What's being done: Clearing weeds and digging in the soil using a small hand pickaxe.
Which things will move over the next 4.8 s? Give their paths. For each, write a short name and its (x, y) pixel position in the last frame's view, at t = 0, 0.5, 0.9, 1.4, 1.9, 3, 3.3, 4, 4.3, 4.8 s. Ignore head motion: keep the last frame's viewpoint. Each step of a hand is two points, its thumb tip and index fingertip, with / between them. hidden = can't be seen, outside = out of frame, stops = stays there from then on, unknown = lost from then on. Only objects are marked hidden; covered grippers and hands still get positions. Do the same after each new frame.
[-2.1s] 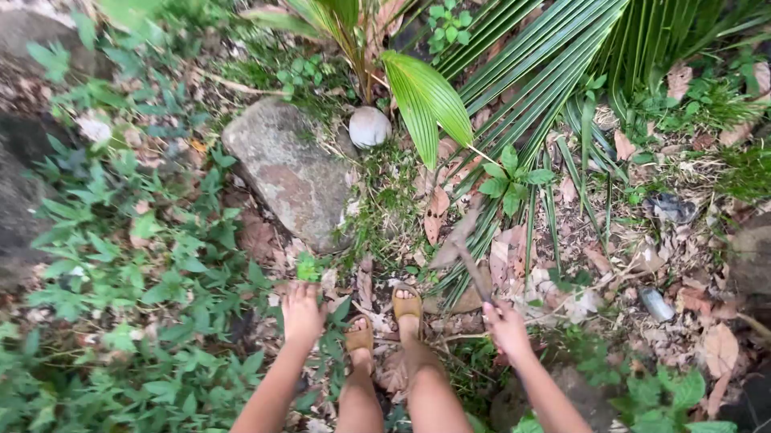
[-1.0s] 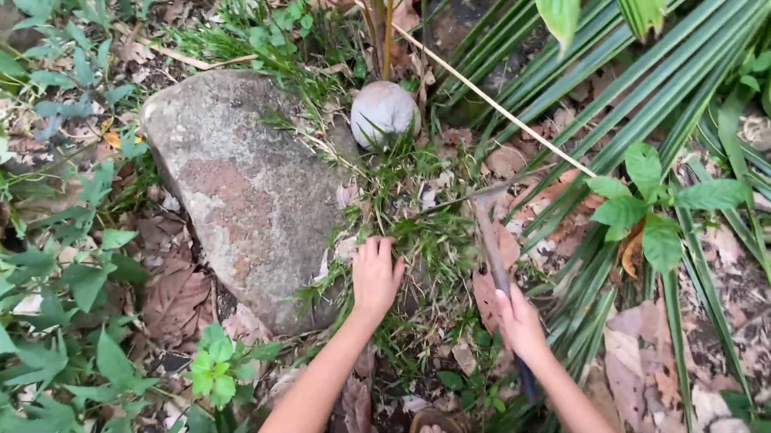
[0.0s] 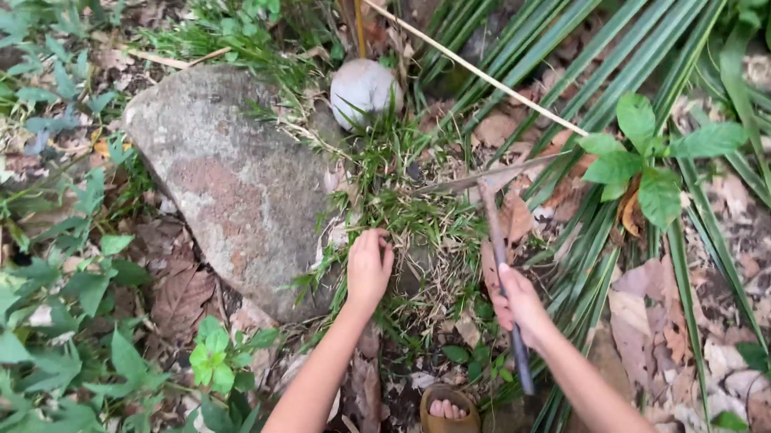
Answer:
small hand pickaxe: (495, 235) (565, 244) (611, 258) (531, 228) (538, 282) (472, 228) (526, 189) (476, 230) (505, 271) (544, 233)
clump of grass with soil and roots: (428, 229) (428, 229) (438, 216) (358, 271) (232, 312) hidden hidden hidden hidden hidden
tuft of green grass: hidden hidden hidden hidden hidden (385, 209) (385, 209) (385, 209) (385, 209) (392, 187)
left hand: (389, 248)/(384, 235) (436, 264)/(446, 201) (421, 210)/(421, 203) (330, 285)/(331, 277) (327, 248)/(288, 224) (362, 243)/(361, 235) (359, 248)/(357, 238) (363, 249)/(357, 236) (384, 244)/(368, 211) (398, 191)/(404, 187)
right hand: (503, 272)/(495, 292) (570, 286)/(564, 302) (609, 301)/(597, 314) (538, 283)/(530, 291) (565, 336)/(565, 350) (476, 260)/(470, 278) (527, 229)/(515, 251) (482, 261)/(477, 282) (520, 316)/(514, 333) (553, 287)/(540, 300)

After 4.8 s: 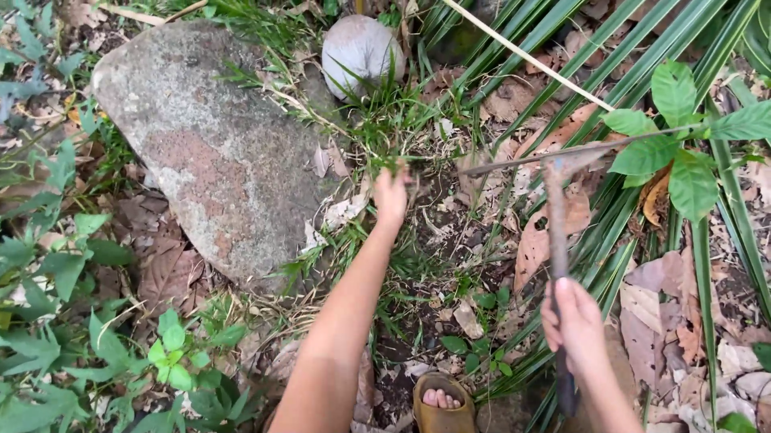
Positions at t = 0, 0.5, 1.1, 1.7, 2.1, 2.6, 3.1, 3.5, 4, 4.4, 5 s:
small hand pickaxe: (558, 223) (538, 216) (527, 216) (516, 199) (525, 195) (538, 197) (532, 198) (527, 200) (536, 187) (513, 201) (485, 205)
tuft of green grass: (392, 166) (369, 182) (341, 248) (230, 219) stops
left hand: (399, 169)/(406, 165) (372, 199)/(375, 197) (344, 254)/(349, 244) (320, 234)/(275, 169) (401, 212)/(398, 151) (376, 171)/(378, 166) (377, 181)/(382, 174) (377, 206)/(387, 197) (380, 225)/(390, 219) (294, 215)/(305, 221) (225, 255)/(210, 234)
right hand: (564, 282)/(548, 295) (546, 276)/(536, 291) (538, 279)/(528, 292) (528, 248)/(525, 261) (538, 245)/(538, 260) (546, 248)/(542, 267) (537, 248)/(540, 267) (534, 251)/(532, 267) (544, 243)/(532, 261) (519, 256)/(514, 274) (492, 251)/(490, 268)

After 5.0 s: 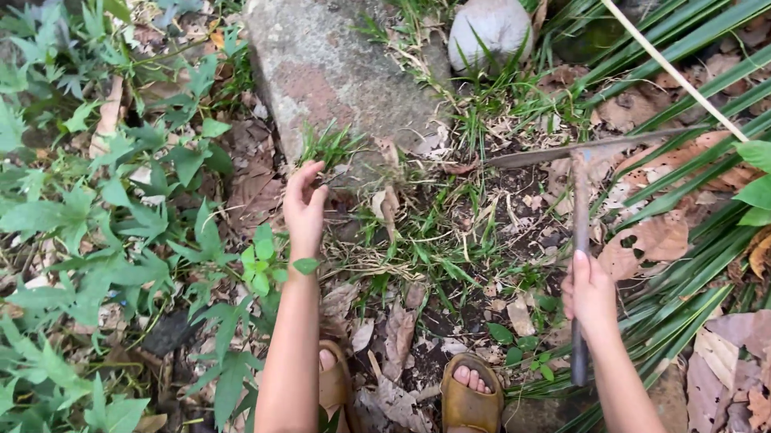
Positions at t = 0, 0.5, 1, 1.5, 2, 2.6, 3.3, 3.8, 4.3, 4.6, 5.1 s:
small hand pickaxe: (582, 207) (564, 206) (561, 203) (553, 201) (587, 198) (577, 214) (552, 223) (547, 196) (580, 236) (631, 200) (573, 189)
tuft of green grass: (325, 149) (325, 149) (280, 159) (298, 174) hidden hidden hidden hidden hidden hidden hidden
bunch of green and dry grass: hidden hidden hidden hidden (440, 227) (455, 204) (459, 216) (460, 222) (446, 237) (426, 244) (385, 221)
left hand: (326, 185)/(318, 163) (430, 225)/(418, 195) (306, 198)/(276, 177) (299, 216)/(295, 196) (395, 216)/(372, 204) (426, 216)/(421, 212) (434, 232)/(434, 231) (431, 236)/(430, 240) (433, 264)/(431, 267) (407, 234)/(403, 247) (329, 191)/(312, 162)
right hand: (577, 254)/(568, 271) (560, 256)/(559, 275) (559, 254)/(559, 272) (555, 253)/(555, 275) (584, 256)/(575, 273) (580, 267)/(575, 283) (558, 258)/(547, 280) (549, 236)/(540, 261) (591, 297)/(581, 314) (618, 263)/(606, 280) (569, 238)/(573, 249)

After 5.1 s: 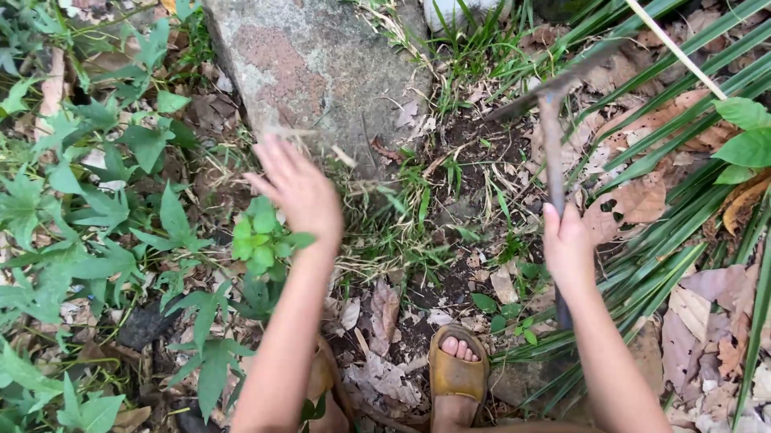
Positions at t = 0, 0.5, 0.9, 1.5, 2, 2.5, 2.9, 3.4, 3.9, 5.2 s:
small hand pickaxe: (553, 156) (567, 151) (558, 157) (575, 154) (580, 152) (552, 154) (604, 185) (743, 230) (549, 197) (683, 115)
bunch of green and dry grass: (361, 198) (405, 202) (456, 191) (432, 230) (377, 221) (305, 181) (305, 181) (305, 181) (305, 181) hidden
left hand: (300, 170)/(279, 138) (403, 207)/(403, 136) (458, 163)/(464, 141) (433, 187)/(439, 202) (360, 186)/(373, 188) (355, 154)/(361, 103) (489, 188)/(511, 176) (460, 150)/(465, 149) (395, 169)/(404, 167) (504, 7)/outside
right hand: (549, 207)/(554, 218) (562, 203)/(563, 217) (556, 209)/(564, 220) (572, 210)/(576, 222) (571, 205)/(570, 223) (549, 211)/(556, 222) (597, 242)/(585, 256) (704, 292)/(680, 309) (543, 243)/(534, 262) (686, 181)/(675, 199)

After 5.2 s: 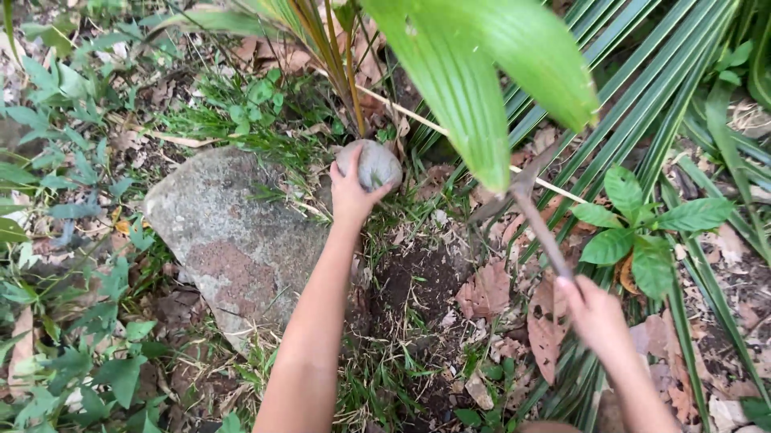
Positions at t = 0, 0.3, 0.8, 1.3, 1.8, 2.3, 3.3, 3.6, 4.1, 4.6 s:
small hand pickaxe: (541, 232) (512, 214) (512, 217) (520, 222) (472, 248) (553, 181) (497, 255) (527, 249) (481, 250) (460, 227)
left hand: (390, 187)/(356, 146) (374, 195)/(362, 155) (371, 192)/(357, 151) (379, 214)/(357, 189) (372, 300)/(354, 285) (381, 296)/(371, 282) (389, 276)/(386, 265) (387, 274)/(384, 263) (375, 271)/(371, 260) (360, 280)/(355, 267)
right hand: (561, 285)/(563, 294) (537, 246)/(544, 261) (520, 240)/(534, 260) (533, 258)/(534, 276) (467, 261)/(467, 278) (558, 238)/(551, 257) (503, 296)/(507, 315) (545, 296)/(543, 319) (486, 281)/(486, 302) (454, 255)/(448, 276)

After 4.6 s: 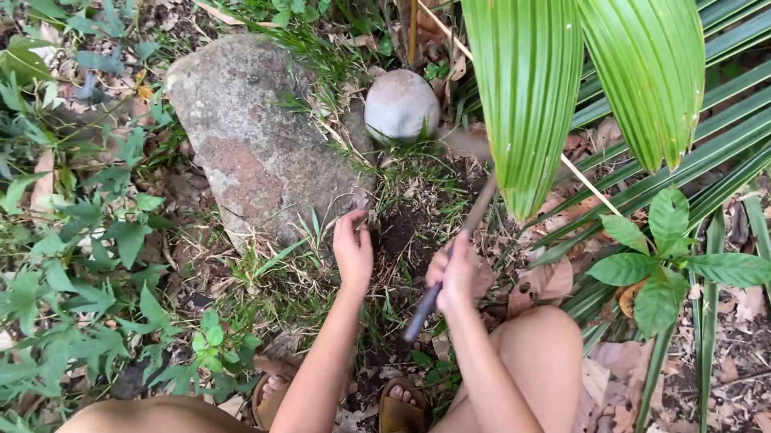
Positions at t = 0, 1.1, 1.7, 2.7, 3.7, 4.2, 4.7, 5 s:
small hand pickaxe: (479, 207) (541, 261) hidden hidden (502, 195) (502, 214) (500, 214) (465, 244)
left hand: (363, 227)/(361, 213) (418, 166)/(402, 151) (392, 163)/(404, 176) (283, 184)/(214, 178) (391, 184)/(396, 191) (379, 218)/(387, 225) (301, 233)/(273, 220) (310, 237)/(294, 223)
right hand: (464, 233)/(450, 252) (501, 191)/(504, 203) (521, 157)/(502, 158) (500, 198)/(503, 193) (497, 207)/(501, 225) (494, 212)/(500, 224) (485, 261)/(468, 279) (461, 274)/(455, 294)

